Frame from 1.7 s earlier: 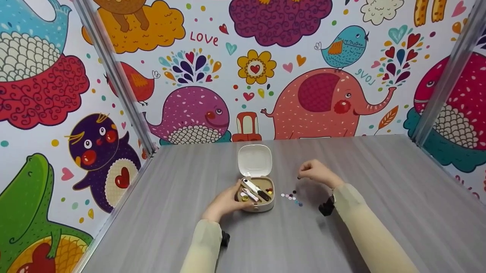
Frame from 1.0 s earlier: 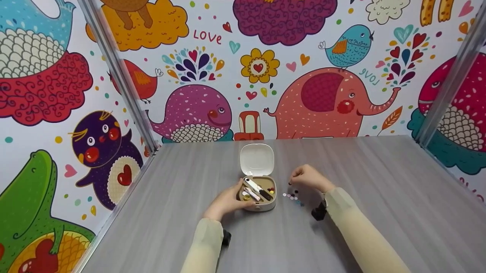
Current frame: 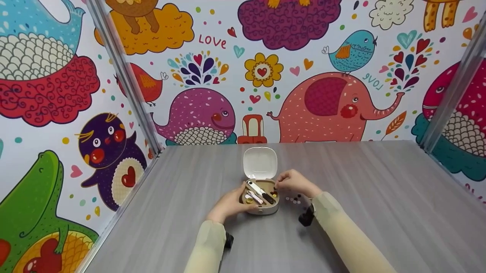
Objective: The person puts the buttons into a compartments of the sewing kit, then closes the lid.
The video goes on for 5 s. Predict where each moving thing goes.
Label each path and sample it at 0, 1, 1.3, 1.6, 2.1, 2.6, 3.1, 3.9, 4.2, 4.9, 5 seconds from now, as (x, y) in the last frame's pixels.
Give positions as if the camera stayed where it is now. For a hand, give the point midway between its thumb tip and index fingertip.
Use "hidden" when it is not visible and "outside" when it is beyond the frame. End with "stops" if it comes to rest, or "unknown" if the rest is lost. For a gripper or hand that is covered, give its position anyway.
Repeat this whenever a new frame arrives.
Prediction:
right hand: (276, 191) (271, 193) (270, 193) (270, 194) (284, 185) (298, 194) (298, 198) (297, 198) (298, 198) (304, 199) (305, 198)

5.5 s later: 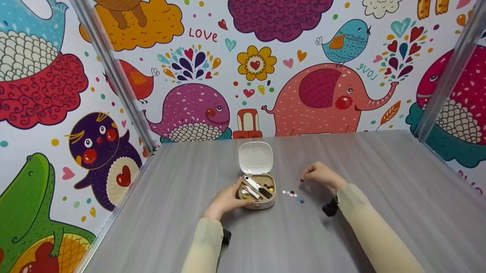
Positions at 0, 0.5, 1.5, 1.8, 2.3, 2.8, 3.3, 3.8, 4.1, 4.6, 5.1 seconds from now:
small black button: (302, 180) (301, 177) (285, 180) (281, 180) (275, 181) (271, 182) stops
right hand: (302, 183) (301, 179) (286, 181) (282, 182) (275, 183) (270, 185) (268, 187) (272, 183) (283, 184) (292, 190) (292, 194)

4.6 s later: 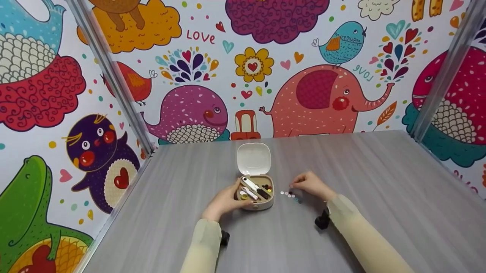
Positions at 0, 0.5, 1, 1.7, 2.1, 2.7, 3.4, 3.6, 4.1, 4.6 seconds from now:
small maroon button: (290, 193) (290, 192) (291, 193) (293, 193) (296, 191) (298, 184) (298, 184) (296, 183) (286, 182) (278, 182)
right hand: (290, 190) (290, 194) (289, 197) (294, 195) (297, 192) (298, 186) (298, 185) (296, 186) (286, 185) (277, 185)

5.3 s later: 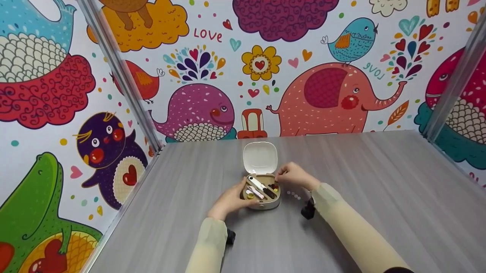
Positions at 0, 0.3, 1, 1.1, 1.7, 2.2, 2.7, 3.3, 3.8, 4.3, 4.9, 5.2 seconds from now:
right hand: (276, 184) (275, 184) (275, 185) (275, 185) (275, 185) (276, 185) (292, 187) (303, 199) (306, 204) stops

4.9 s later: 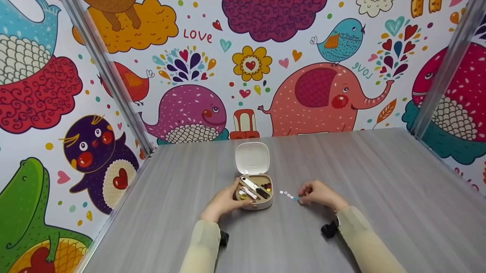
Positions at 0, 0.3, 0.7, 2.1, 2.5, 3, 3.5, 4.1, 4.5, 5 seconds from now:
small slate-gray button: (300, 200) (299, 200) (300, 200) (301, 199) (303, 199) (303, 198) (303, 196) (303, 188) (302, 187) (298, 183)
right hand: (300, 203) (299, 203) (300, 201) (301, 201) (302, 201) (302, 200) (304, 198) (304, 191) (304, 188) (298, 186)

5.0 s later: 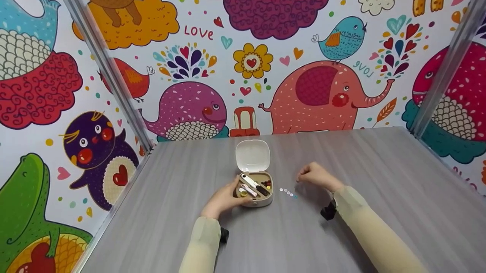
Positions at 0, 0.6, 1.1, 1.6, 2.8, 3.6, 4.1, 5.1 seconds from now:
small slate-gray button: (298, 181) (291, 182) (284, 181) (279, 177) (265, 176) (260, 180) (259, 181) hidden
right hand: (298, 184) (291, 183) (285, 183) (279, 180) (264, 180) (259, 183) (259, 183) (288, 193)

